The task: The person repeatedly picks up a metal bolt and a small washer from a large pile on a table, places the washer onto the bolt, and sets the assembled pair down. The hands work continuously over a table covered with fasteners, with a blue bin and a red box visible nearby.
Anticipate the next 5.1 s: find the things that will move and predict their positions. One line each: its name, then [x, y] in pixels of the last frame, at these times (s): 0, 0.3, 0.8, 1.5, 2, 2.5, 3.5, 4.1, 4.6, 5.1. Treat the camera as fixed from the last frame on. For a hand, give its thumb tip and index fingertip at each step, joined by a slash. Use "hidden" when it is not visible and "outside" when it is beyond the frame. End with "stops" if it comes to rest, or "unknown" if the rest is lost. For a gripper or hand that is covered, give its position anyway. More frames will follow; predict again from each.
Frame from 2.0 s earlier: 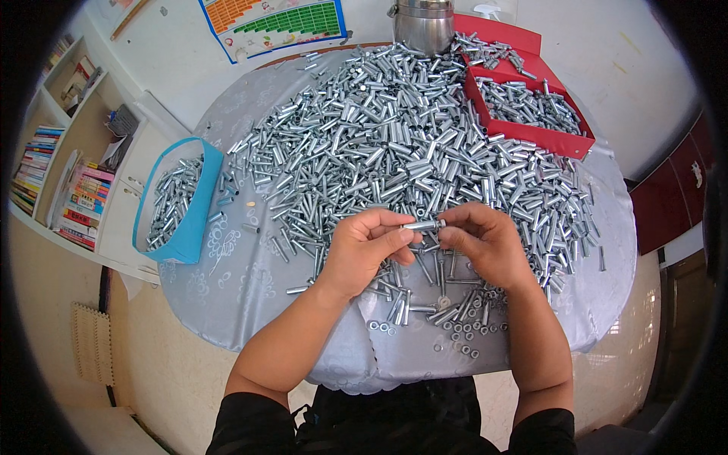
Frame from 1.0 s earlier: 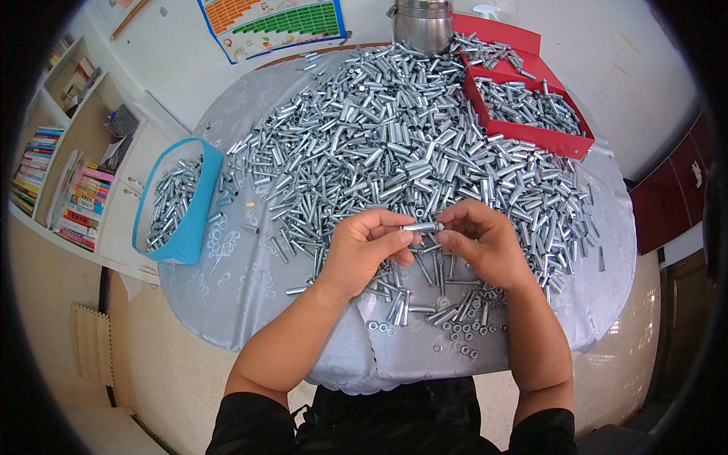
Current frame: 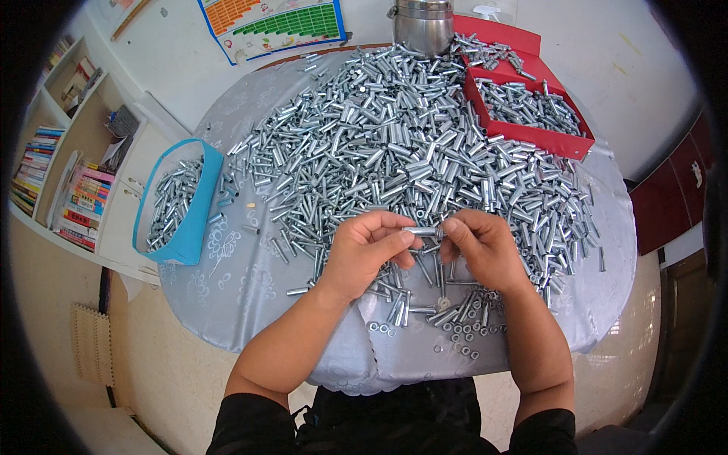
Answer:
silver metal sleeve: hidden hidden hidden hidden hidden hidden [466, 217] [453, 214] [430, 229] [415, 223]
left hand: [406, 235]/[412, 225] [405, 235]/[412, 224] [411, 239]/[414, 226] [363, 200]/[367, 191] [391, 233]/[395, 224] [389, 245]/[390, 240] [404, 236]/[413, 219] [408, 238]/[415, 222] [415, 242]/[421, 222] [406, 232]/[410, 220]
right hand: [441, 244]/[441, 234] [442, 232]/[443, 226] [444, 230]/[442, 226] [521, 174]/[512, 160] [508, 181]/[496, 182] [497, 211]/[495, 203] [474, 210]/[463, 202] [469, 208]/[464, 205] [451, 232]/[447, 226] [459, 228]/[459, 225]

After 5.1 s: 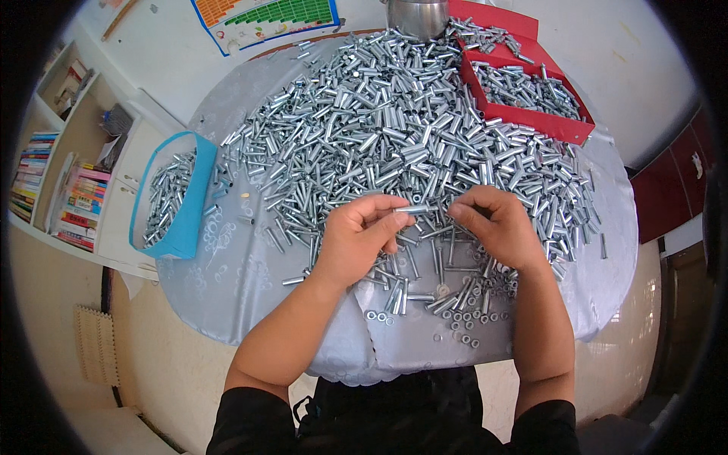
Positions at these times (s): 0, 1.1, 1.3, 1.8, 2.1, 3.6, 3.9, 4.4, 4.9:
small metal washer: hidden hidden hidden [442, 211] [438, 212] [444, 210] [438, 209] [437, 213] [426, 203]
right hand: [457, 214]/[457, 211] [450, 285]/[451, 284] [449, 276]/[449, 272] [451, 215]/[452, 214] [444, 220]/[446, 213] [457, 209]/[456, 208] [447, 213]/[447, 212] [447, 215]/[445, 210] [475, 244]/[472, 238]

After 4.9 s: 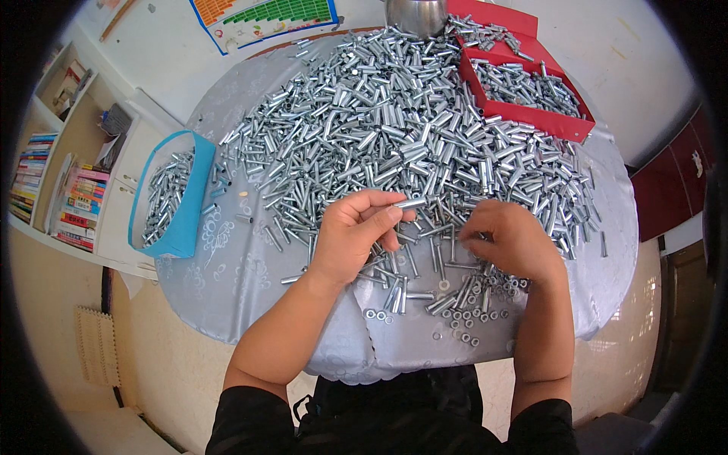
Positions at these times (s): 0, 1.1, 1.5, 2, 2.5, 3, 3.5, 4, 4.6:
left hand: [395, 211]/[404, 199] [399, 214]/[407, 202] [398, 214]/[407, 201] [402, 220]/[410, 206] [404, 218]/[412, 206] [402, 217]/[409, 205] [401, 216]/[408, 205] [401, 216]/[409, 203] [408, 225]/[413, 209]
right hand: [475, 241]/[473, 235] [472, 244]/[474, 237] [445, 213]/[451, 205] [442, 215]/[443, 204] [456, 191]/[450, 205] [443, 229]/[443, 213] [435, 213]/[436, 201] [439, 209]/[438, 210] [443, 207]/[439, 204]

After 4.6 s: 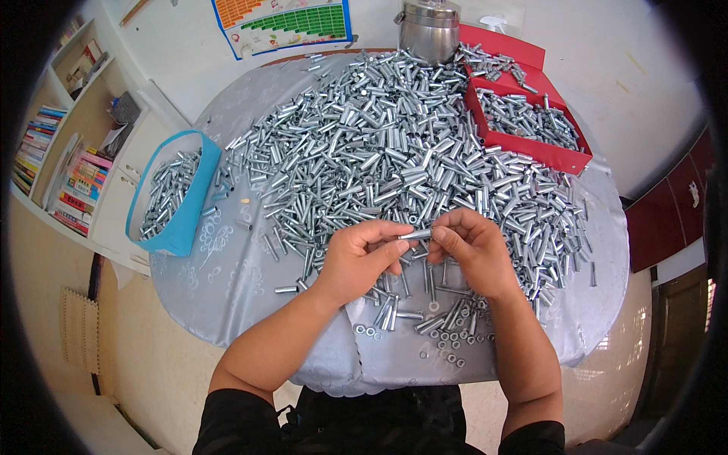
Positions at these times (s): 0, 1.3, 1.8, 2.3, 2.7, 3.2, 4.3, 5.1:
silver threaded bolt: hidden hidden hidden [387, 217] [397, 217] [407, 223] [405, 220] [411, 228]
silver metal sleeve: hidden hidden hidden [425, 263] [430, 256] [456, 215] [456, 224] [440, 226]
left hand: [403, 246]/[409, 231] [373, 230]/[371, 209] [411, 258]/[413, 245] [381, 218]/[387, 211] [375, 220]/[383, 209] [383, 230]/[391, 217] [382, 228]/[390, 214] [393, 235]/[399, 220]
right hand: [438, 231]/[434, 228] [506, 191]/[489, 198] [504, 190]/[486, 199] [441, 264]/[439, 253] [441, 262]/[435, 249] [464, 211]/[458, 200] [460, 221]/[452, 208] [446, 233]/[443, 217]

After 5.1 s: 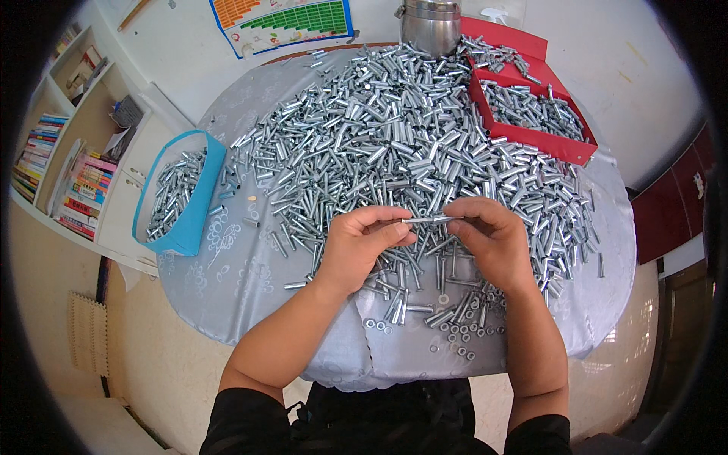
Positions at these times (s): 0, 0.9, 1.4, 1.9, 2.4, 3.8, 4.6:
silver metal sleeve: [448, 218] [416, 214] [418, 217] [420, 217] [423, 222] [423, 223] [426, 230]
right hand: [454, 225]/[450, 209] [457, 261]/[454, 249] [454, 300]/[448, 295] [455, 253]/[456, 246] [445, 231]/[450, 221] [456, 228]/[458, 217] [446, 240]/[450, 230]

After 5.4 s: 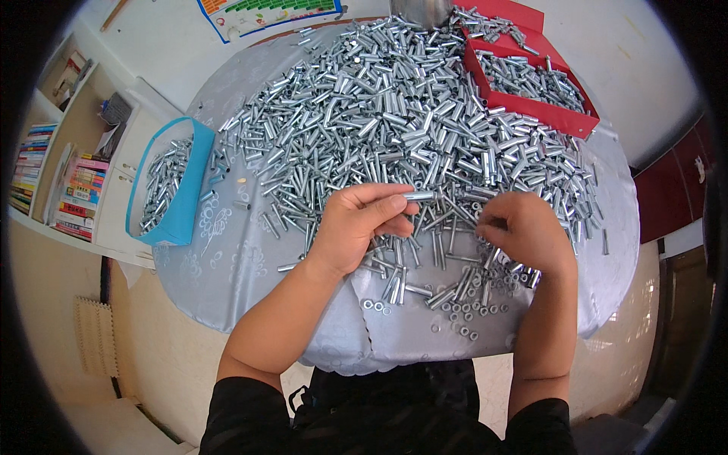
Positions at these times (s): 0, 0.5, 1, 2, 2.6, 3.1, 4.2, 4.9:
silver threaded bolt: [419, 196] [419, 199] [420, 196] [422, 199] [421, 199] [423, 200] [422, 200] [435, 203]
silver metal sleeve: [420, 196] [419, 199] [420, 196] [422, 199] [421, 199] [423, 200] [422, 200] [435, 203]
left hand: [398, 200]/[409, 190] [399, 202]/[410, 192] [400, 203]/[408, 190] [401, 205]/[410, 192] [402, 206]/[412, 194] [402, 206]/[412, 193] [402, 207]/[412, 194] [395, 194]/[402, 173]
right hand: [486, 231]/[491, 224] [484, 239]/[494, 232] [451, 203]/[451, 191] [448, 208]/[446, 192] [451, 201]/[452, 213] [444, 198]/[442, 201] [443, 205]/[442, 198] [456, 194]/[452, 199]

